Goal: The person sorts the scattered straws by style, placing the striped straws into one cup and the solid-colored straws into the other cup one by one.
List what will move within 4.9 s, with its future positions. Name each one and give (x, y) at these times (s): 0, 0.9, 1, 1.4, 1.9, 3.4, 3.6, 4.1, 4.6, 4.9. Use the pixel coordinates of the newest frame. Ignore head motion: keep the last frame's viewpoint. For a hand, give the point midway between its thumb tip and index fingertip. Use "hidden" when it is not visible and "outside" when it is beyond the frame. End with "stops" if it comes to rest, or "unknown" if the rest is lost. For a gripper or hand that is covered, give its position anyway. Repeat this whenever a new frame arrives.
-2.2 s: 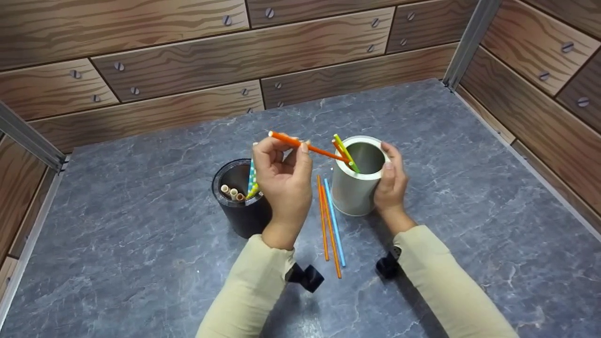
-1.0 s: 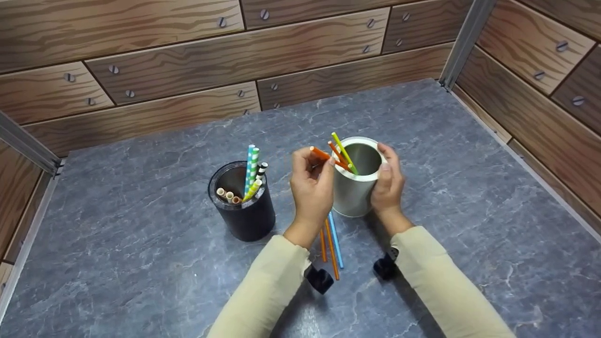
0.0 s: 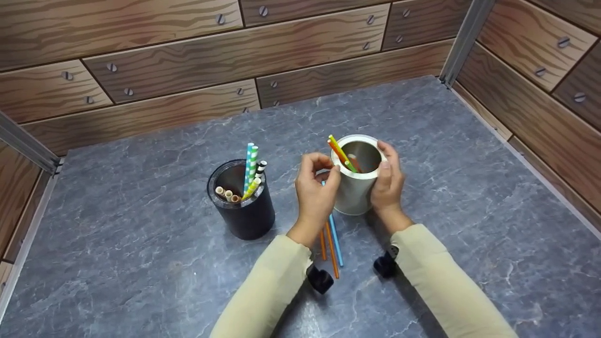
orange straw: (322, 241) (322, 241) (322, 241) (322, 241) (322, 241) (315, 223) (314, 220) (313, 212) (314, 205) (315, 198)
orange straw: (329, 234) (329, 234) (329, 234) (329, 234) (329, 234) (322, 229) (321, 227) (320, 223) (335, 225) (335, 225)
left hand: (340, 169) (332, 182) (331, 184) (331, 194) (330, 205) (326, 208) (326, 207) (324, 204) (324, 199) (325, 194)

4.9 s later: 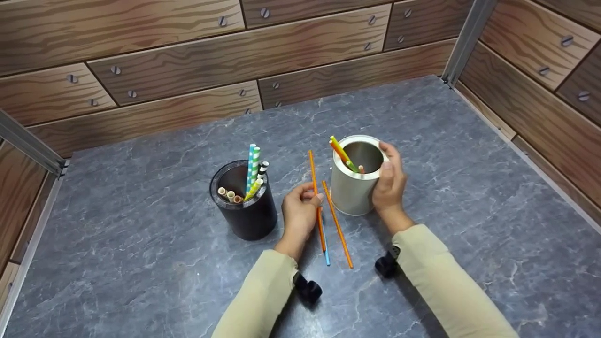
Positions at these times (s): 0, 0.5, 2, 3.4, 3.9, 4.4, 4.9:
orange straw: (316, 198) (318, 185) (323, 125) (338, 149) (343, 160) stops
left hand: (327, 194) (329, 180) (335, 132) (351, 153) (345, 155) (336, 163) (332, 182)

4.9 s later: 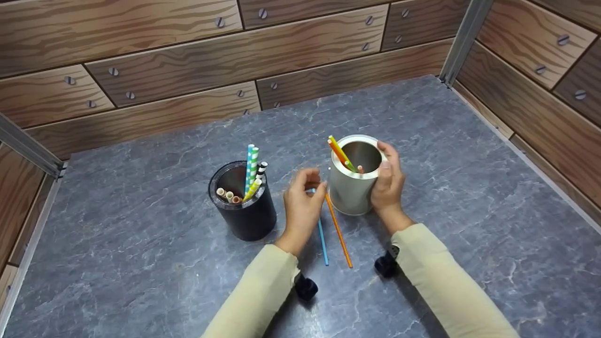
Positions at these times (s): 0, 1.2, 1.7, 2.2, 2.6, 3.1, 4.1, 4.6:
blue straw: (320, 224) (320, 221) (321, 224) (316, 223) (315, 216) (312, 202) (313, 159) (305, 139)
left hand: (331, 182) (326, 203) (326, 209) (326, 206) (320, 198) (314, 183) (309, 148) (301, 137)

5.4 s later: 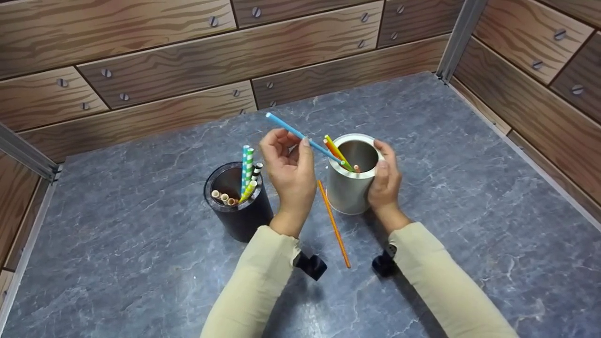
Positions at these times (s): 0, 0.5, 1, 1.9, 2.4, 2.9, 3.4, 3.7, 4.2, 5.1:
blue straw: (308, 141) (326, 148) (330, 152) stops
left hand: (306, 142) (328, 152) (336, 159) (332, 166) (333, 180) (336, 196) (334, 202) (334, 202) (336, 207) (332, 211)

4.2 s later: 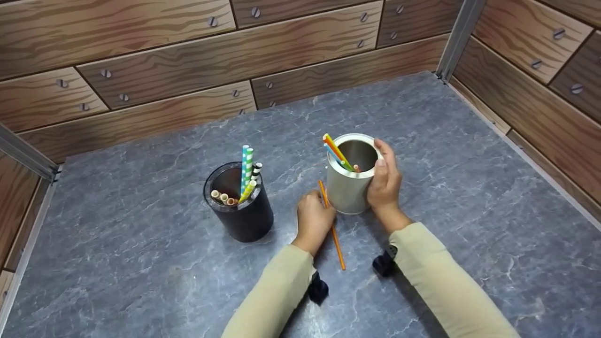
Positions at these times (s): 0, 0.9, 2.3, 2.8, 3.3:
orange straw: (332, 225) (324, 227) (316, 158) (292, 137) (316, 143)
left hand: (336, 207) (332, 211) (317, 151) (294, 137) (317, 146)

